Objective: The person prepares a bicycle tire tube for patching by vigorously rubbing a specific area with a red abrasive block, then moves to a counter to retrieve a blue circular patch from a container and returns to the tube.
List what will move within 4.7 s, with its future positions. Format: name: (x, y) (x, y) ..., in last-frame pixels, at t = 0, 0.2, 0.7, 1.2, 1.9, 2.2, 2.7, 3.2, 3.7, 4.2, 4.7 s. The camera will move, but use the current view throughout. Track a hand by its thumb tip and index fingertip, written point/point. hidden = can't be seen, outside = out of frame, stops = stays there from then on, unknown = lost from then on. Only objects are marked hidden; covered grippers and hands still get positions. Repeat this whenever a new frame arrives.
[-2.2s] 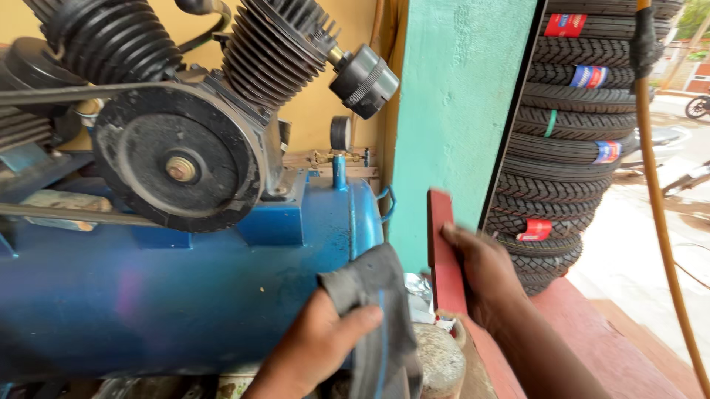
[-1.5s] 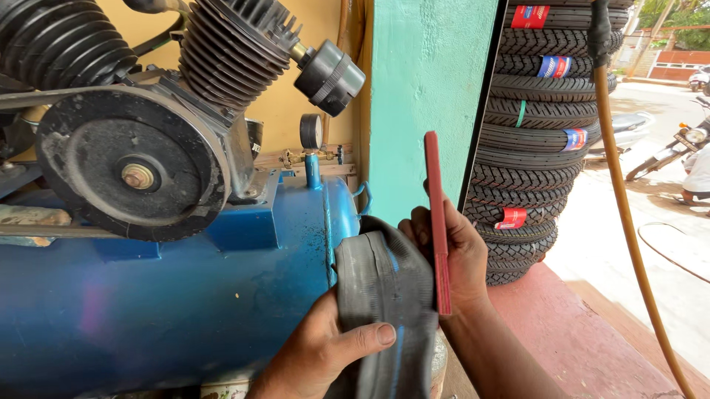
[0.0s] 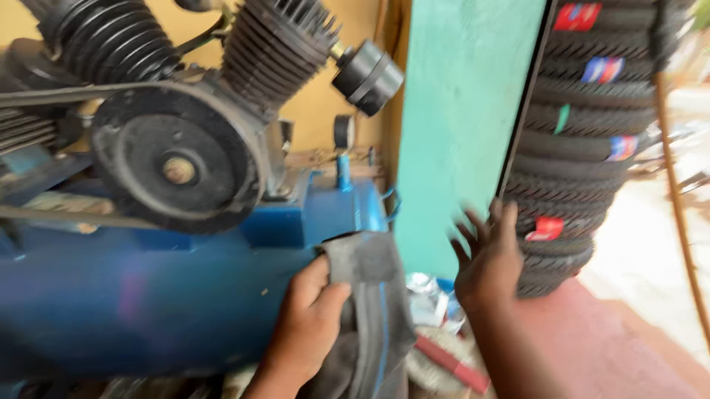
black rubber inner tube with blue stripe: (368, 301) (377, 305) (365, 300) (363, 301) (359, 297) (362, 302) (376, 294) (384, 294) (354, 304) (337, 301) (343, 306)
long red abrasive block: (451, 365) (451, 365) (451, 365) (451, 365) (451, 365) (451, 365) (451, 365) (451, 365) (451, 365) (415, 330) (395, 261)
left hand: (345, 285)/(362, 262) (355, 284)/(372, 270) (348, 240)/(350, 259) (354, 234)/(346, 251) (356, 227)/(344, 253) (348, 242)/(344, 270) (382, 331)/(383, 288) (388, 338)/(398, 308) (355, 286)/(356, 269) (336, 270)/(318, 258) (346, 283)/(339, 286)
right hand: (503, 202)/(477, 203) (441, 220)/(401, 209) (388, 252)/(360, 257) (388, 262)/(357, 263) (391, 261)/(358, 262) (408, 244)/(360, 262) (407, 243)/(380, 231) (410, 237)/(387, 226) (390, 283)/(392, 286) (421, 363)/(431, 340) (406, 284)/(418, 270)

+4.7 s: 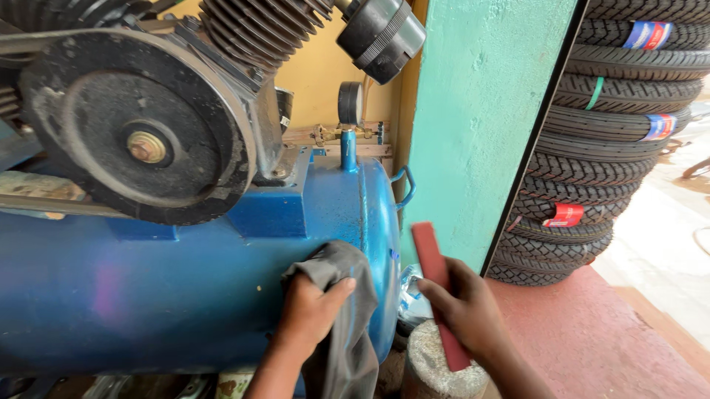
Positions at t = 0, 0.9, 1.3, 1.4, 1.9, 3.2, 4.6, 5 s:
long red abrasive block: (440, 296) (381, 286) (375, 282) (367, 279) (374, 302) (365, 255) (380, 291) (334, 262)
left hand: (353, 284)/(345, 287) (347, 290)/(347, 252) (355, 274)/(352, 260) (357, 278)/(355, 263) (357, 284)/(359, 267) (358, 279)/(356, 256) (355, 271)/(347, 276) (347, 272)/(349, 268)
right hand: (422, 285)/(434, 268) (364, 269)/(367, 249) (387, 276)/(393, 248) (383, 277)/(393, 235) (382, 276)/(397, 246) (373, 249)/(381, 230) (400, 259)/(400, 249) (378, 284)/(380, 228)

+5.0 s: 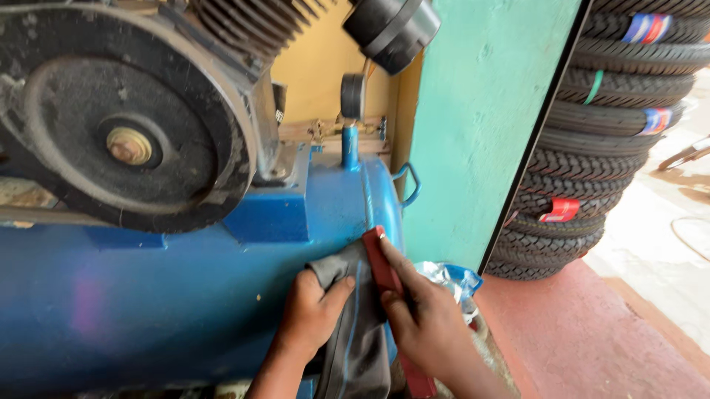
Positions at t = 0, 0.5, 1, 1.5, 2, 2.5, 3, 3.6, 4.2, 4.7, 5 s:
black rubber inner tube with blue stripe: (357, 316) (351, 338) (354, 331) (355, 328) (361, 328) (359, 328) (359, 320) (363, 315) (365, 328) stops
long red abrasive block: (395, 308) (369, 302) (364, 266) (357, 244) (359, 231) (374, 227) (384, 227) (406, 286) (385, 237) (384, 246) (384, 244)
left hand: (353, 280)/(355, 275) (349, 282)/(361, 261) (353, 275)/(359, 263) (353, 276)/(360, 264) (356, 277)/(362, 267) (354, 274)/(356, 262) (354, 272)/(353, 268) (369, 299)/(363, 270) (361, 282)/(365, 268) (359, 284)/(367, 261) (366, 277)/(371, 255)
right hand: (390, 293)/(389, 233) (366, 285)/(361, 227) (354, 235)/(352, 192) (349, 217)/(344, 171) (350, 204)/(347, 165) (370, 209)/(371, 163) (385, 204)/(391, 156) (401, 254)/(408, 217) (384, 213)/(388, 166) (386, 216)/(397, 175) (381, 207)/(389, 171)

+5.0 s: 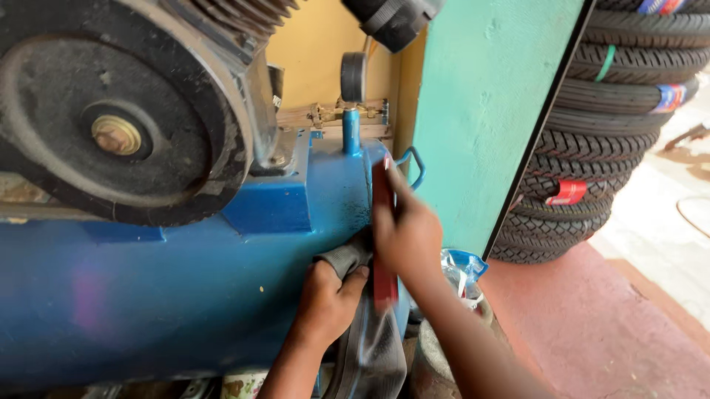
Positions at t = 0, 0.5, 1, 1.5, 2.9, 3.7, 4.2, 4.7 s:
black rubber inner tube with blue stripe: (366, 324) (364, 314) (364, 303) (364, 303) (369, 322) (383, 322) (348, 367) (357, 368)
long red abrasive block: hidden hidden hidden (456, 258) (425, 276) (506, 296) outside outside
left hand: (365, 267)/(370, 244) (361, 270)/(362, 254) (359, 270)/(365, 251) (365, 273)/(366, 249) (377, 282)/(385, 247) (382, 289)/(386, 258) (255, 267)/(321, 286) (146, 273)/(275, 264)
right hand: (381, 194)/(388, 157) (384, 185)/(394, 140) (400, 202)/(409, 159) (402, 240)/(411, 199) (395, 241)/(403, 207) (472, 254)/(491, 237) (436, 271)/(436, 274) (343, 284)/(337, 273)

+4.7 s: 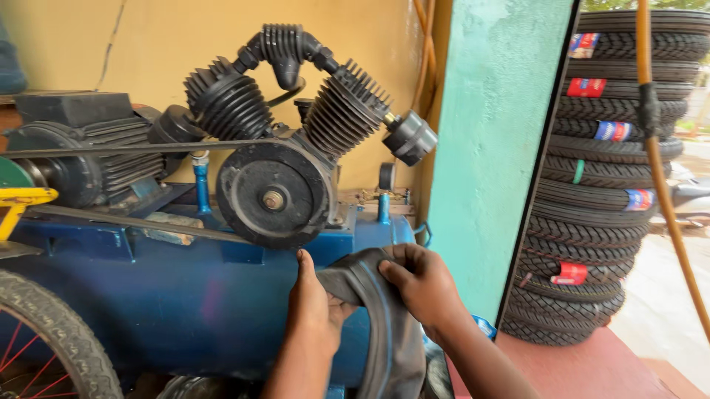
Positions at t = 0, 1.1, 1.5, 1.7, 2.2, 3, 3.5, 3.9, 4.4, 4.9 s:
black rubber inner tube with blue stripe: (383, 310) (402, 315) (413, 314) (416, 313) (415, 314) (390, 318) (389, 321) (378, 325) (391, 322) (381, 333)
long red abrasive block: (466, 369) (466, 369) (466, 369) (466, 369) (466, 369) (466, 369) (459, 361) (464, 322) (447, 263) (388, 254)
left hand: (300, 251)/(346, 263) (378, 303)/(391, 290) (393, 314)/(402, 295) (401, 322)/(408, 296) (407, 333)/(411, 287) (375, 307)/(376, 295) (377, 301)/(379, 293) (360, 312)/(363, 299) (378, 305)/(375, 296) (379, 302)/(375, 292)
right hand: (379, 263)/(377, 263) (412, 257)/(400, 246) (418, 264)/(413, 246) (421, 263)/(420, 246) (422, 266)/(421, 251) (450, 289)/(450, 291) (451, 381)/(474, 370) (460, 332)/(479, 330) (446, 293)/(455, 266) (395, 287)/(394, 250)

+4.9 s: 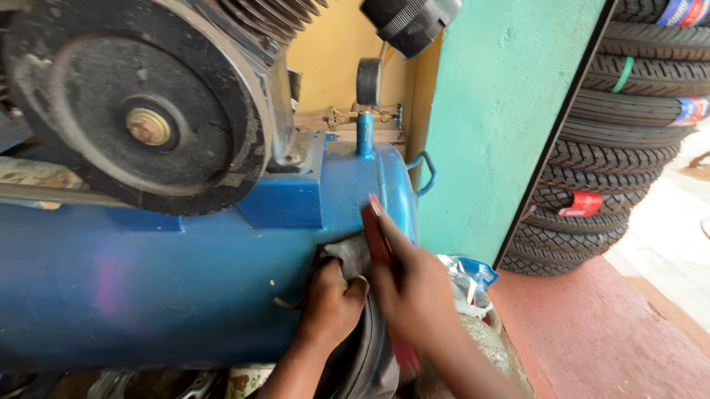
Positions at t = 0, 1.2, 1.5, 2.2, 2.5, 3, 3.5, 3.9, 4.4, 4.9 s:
black rubber inner tube with blue stripe: (364, 321) (374, 306) (380, 306) (365, 324) (371, 313) (363, 320) (356, 322) (356, 315) (357, 318) (364, 316)
long red abrasive block: (388, 288) (403, 280) (392, 193) (376, 293) (374, 240) (389, 293) (374, 286) (365, 286) (367, 269) (368, 260)
left hand: (360, 278)/(354, 262) (360, 276)/(355, 261) (364, 275)/(354, 265) (364, 276)/(357, 271) (361, 275)/(362, 259) (360, 274)/(360, 253) (359, 273)/(359, 256) (362, 270)/(366, 248) stops
right hand: (385, 265)/(381, 207) (402, 260)/(402, 208) (382, 185)/(385, 141) (390, 285)/(384, 228) (396, 229)/(396, 177) (391, 276)/(384, 215) (381, 269)/(374, 214) (384, 289)/(376, 226) (374, 250)/(368, 205) (374, 255)/(362, 198)

